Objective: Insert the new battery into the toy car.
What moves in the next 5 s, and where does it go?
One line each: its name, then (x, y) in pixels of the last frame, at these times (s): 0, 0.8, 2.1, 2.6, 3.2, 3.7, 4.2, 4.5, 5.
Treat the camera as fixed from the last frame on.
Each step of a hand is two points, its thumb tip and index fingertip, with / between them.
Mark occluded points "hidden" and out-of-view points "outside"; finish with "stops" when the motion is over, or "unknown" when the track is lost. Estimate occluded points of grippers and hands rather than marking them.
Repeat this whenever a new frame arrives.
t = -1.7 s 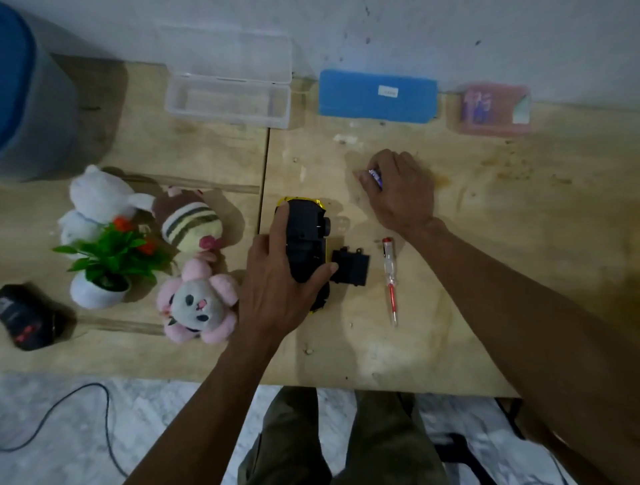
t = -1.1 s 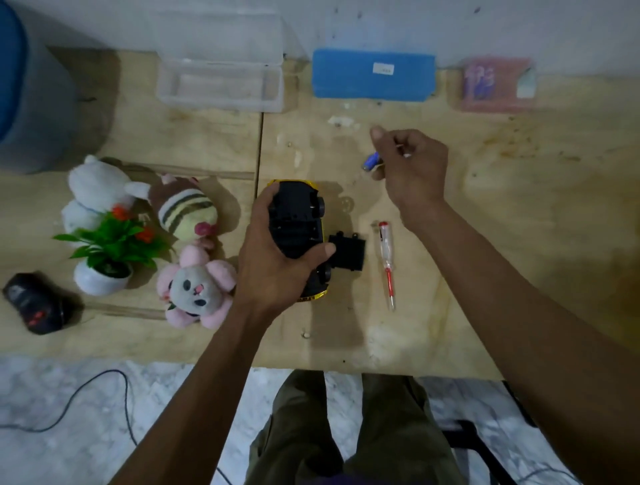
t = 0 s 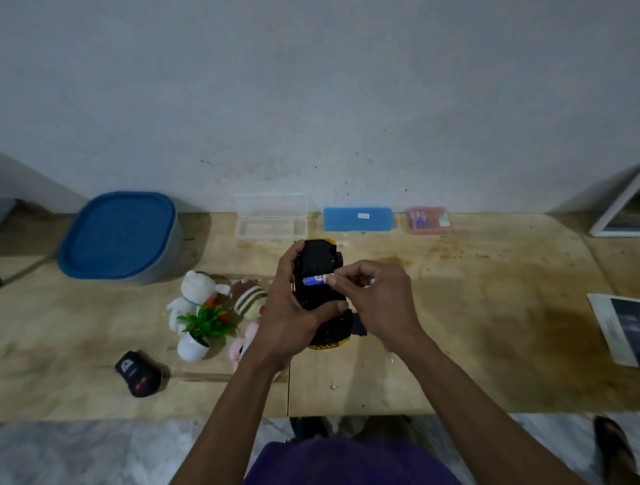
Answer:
yellow toy car: (322, 294) (290, 305) (304, 293) (301, 297) (303, 299) (301, 302) (302, 298) (297, 293) (300, 298)
blue AA battery: (317, 280) (286, 294) hidden hidden hidden (298, 287) (297, 283) (291, 279) (298, 285)
blue AA battery: hidden (352, 302) (297, 272) (291, 283) (292, 290) (299, 296) (297, 292) (292, 288) (298, 295)
blue AA battery: hidden (362, 302) (327, 267) hidden hidden (321, 272) (319, 272) (306, 292) (298, 305)
left hand: (342, 306)/(309, 245) (311, 319)/(281, 262) (321, 306)/(299, 248) (318, 316)/(294, 253) (321, 320)/(297, 254) (317, 322)/(294, 257) (316, 327)/(290, 253) (311, 324)/(283, 248) (314, 335)/(293, 254)
right hand: (331, 276)/(333, 275) (350, 297)/(339, 283) (289, 269)/(296, 262) (292, 287)/(283, 277) (292, 292)/(291, 292) (311, 264)/(307, 250) (314, 265)/(316, 256) (315, 285)/(318, 281) (304, 303)/(323, 302)

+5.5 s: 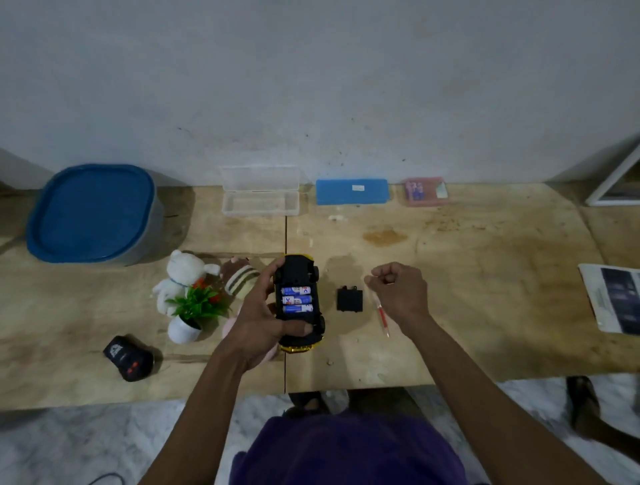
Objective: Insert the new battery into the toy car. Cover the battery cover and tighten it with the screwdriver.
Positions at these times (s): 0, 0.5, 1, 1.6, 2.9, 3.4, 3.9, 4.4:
yellow toy car: (299, 303) (302, 299) (306, 297) (316, 288) (310, 287) (317, 284) (329, 283) (328, 297)
blue AA battery: (296, 291) (299, 287) (302, 285) (299, 275) hidden hidden hidden hidden
blue AA battery: (297, 300) (300, 295) (304, 294) (299, 286) hidden hidden hidden hidden
blue AA battery: (298, 308) (301, 303) (305, 302) (313, 299) hidden hidden hidden hidden
black battery cover: (349, 299) (353, 294) (353, 295) (325, 280) (306, 284) (316, 279) (335, 276) (335, 289)
red and clear screwdriver: (382, 315) (382, 315) (382, 315) (382, 315) (382, 315) (382, 315) (382, 315) (374, 296)
left hand: (307, 333)/(290, 262) (311, 328)/(291, 262) (317, 327)/(293, 260) (328, 329)/(306, 239) (325, 327)/(306, 239) (330, 319)/(312, 237) (342, 298)/(320, 239) (335, 308)/(317, 256)
right hand: (368, 279)/(373, 278) (353, 302)/(359, 285) (356, 292)/(354, 294) (333, 261)/(335, 259) (321, 276)/(323, 257) (328, 279)/(330, 260) (375, 252)/(367, 243) (375, 300)/(376, 295)

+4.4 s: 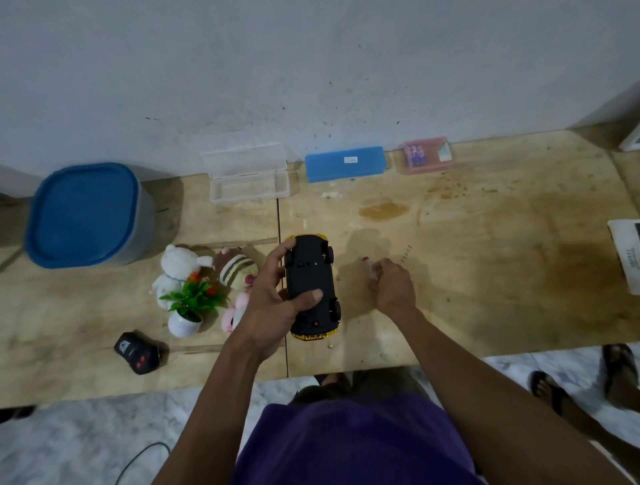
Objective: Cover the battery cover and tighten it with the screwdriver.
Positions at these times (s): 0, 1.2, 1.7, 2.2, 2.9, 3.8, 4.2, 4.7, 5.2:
yellow toy car: (312, 286) (295, 290) (295, 287) (299, 287) (304, 287) (307, 294) (303, 292) (298, 291) (303, 283)
black battery cover: (310, 281) (293, 283) (292, 280) (296, 279) (301, 280) (304, 287) (300, 283) (296, 282) (305, 277)
red and clear screwdriver: (373, 275) (329, 241) (328, 238) (315, 236) (306, 232) (313, 240) (308, 236) (301, 235) (383, 236)
left hand: (320, 298)/(298, 243) (305, 302)/(280, 233) (304, 298)/(280, 231) (308, 296)/(283, 228) (313, 299)/(288, 230) (318, 307)/(291, 236) (312, 304)/(286, 234) (306, 303)/(282, 235) (304, 278)/(294, 240)
right hand: (375, 279)/(376, 274) (325, 235)/(365, 179) (324, 233)/(366, 179) (315, 234)/(344, 175) (310, 222)/(330, 163) (318, 223)/(338, 174) (309, 222)/(331, 171) (306, 225)/(321, 178) (378, 228)/(424, 186)

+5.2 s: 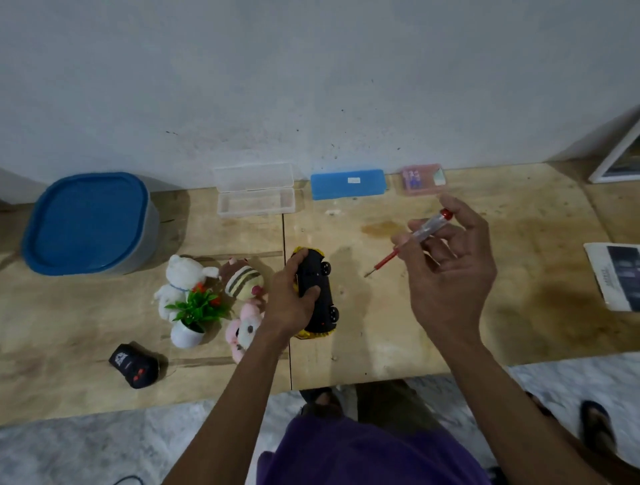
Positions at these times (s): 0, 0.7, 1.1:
yellow toy car: (314, 293) (327, 283) (340, 279)
red and clear screwdriver: (410, 241) (466, 256) (469, 249)
left hand: (315, 288)/(306, 251) (337, 275)/(315, 259) (355, 280)/(336, 263)
right hand: (400, 236)/(443, 199) (456, 253)/(492, 217) (459, 247)/(481, 213)

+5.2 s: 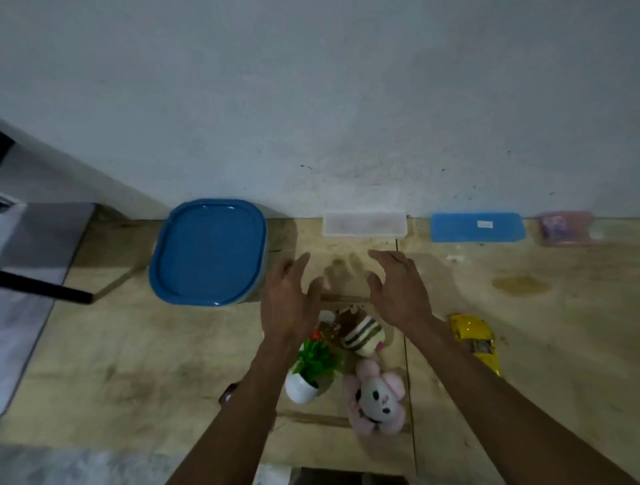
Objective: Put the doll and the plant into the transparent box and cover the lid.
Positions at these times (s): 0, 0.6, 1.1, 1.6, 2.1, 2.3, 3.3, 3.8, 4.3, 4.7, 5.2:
blue container lid: (209, 251) (209, 251) (207, 249) (205, 247) (204, 244) (199, 242) (146, 383) (153, 379) stops
white plush doll: (325, 320) (325, 320) (325, 320) (325, 320) (325, 320) (325, 320) (325, 320) (325, 320) (325, 320) (299, 316) (291, 308)
brown striped plush bee: (360, 331) (360, 331) (360, 331) (360, 331) (360, 331) (360, 331) (360, 331) (360, 331) (360, 331) (354, 323) (379, 306)
pink flower plush doll: (375, 398) (375, 398) (375, 398) (375, 398) (375, 398) (375, 398) (375, 398) (375, 398) (375, 398) (380, 387) (364, 358)
left hand: (319, 279)/(307, 260) (175, 285)/(149, 272) (180, 256)/(164, 251) (177, 258)/(154, 246) (180, 260)/(153, 245) (178, 260)/(145, 242) (126, 401)/(92, 374) (153, 378)/(132, 351) (289, 335)/(272, 304) (313, 316)/(299, 292) (305, 300)/(289, 286)
right hand: (371, 273)/(370, 251) (250, 275)/(259, 255) (241, 253)/(255, 246) (239, 253)/(257, 245) (235, 250)/(256, 246) (225, 251)/(252, 241) (167, 392)/(206, 361) (197, 374)/(227, 351) (346, 361)/(387, 344) (341, 329)/(370, 316) (369, 310)/(394, 298)

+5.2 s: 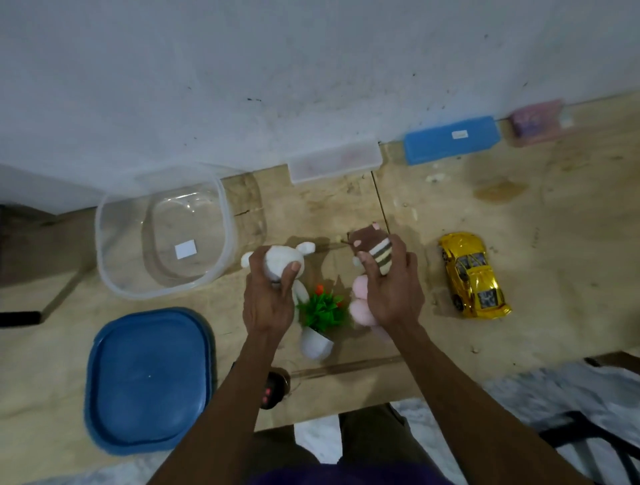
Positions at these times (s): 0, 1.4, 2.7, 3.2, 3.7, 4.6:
white plush doll: (280, 272) (156, 221) stops
brown striped plush bee: (373, 248) (194, 203) stops
pink flower plush doll: (368, 303) (200, 253) stops
small plant in white pot: (321, 322) (321, 322) (296, 312) (178, 235) (153, 236) (134, 270)
black remote control: (268, 387) (268, 387) (258, 370) (123, 275) (113, 276) (96, 276)
left hand: (294, 260)/(272, 250) (128, 219)/(117, 203) (263, 368)/(241, 347) (120, 261)/(92, 247) (114, 234)/(130, 231) (60, 350)/(56, 336)
right hand: (365, 254)/(387, 236) (201, 199)/(218, 179) (277, 320)/(293, 284) (158, 238)/(184, 201) (158, 215)/(167, 204) (170, 305)/(183, 279)

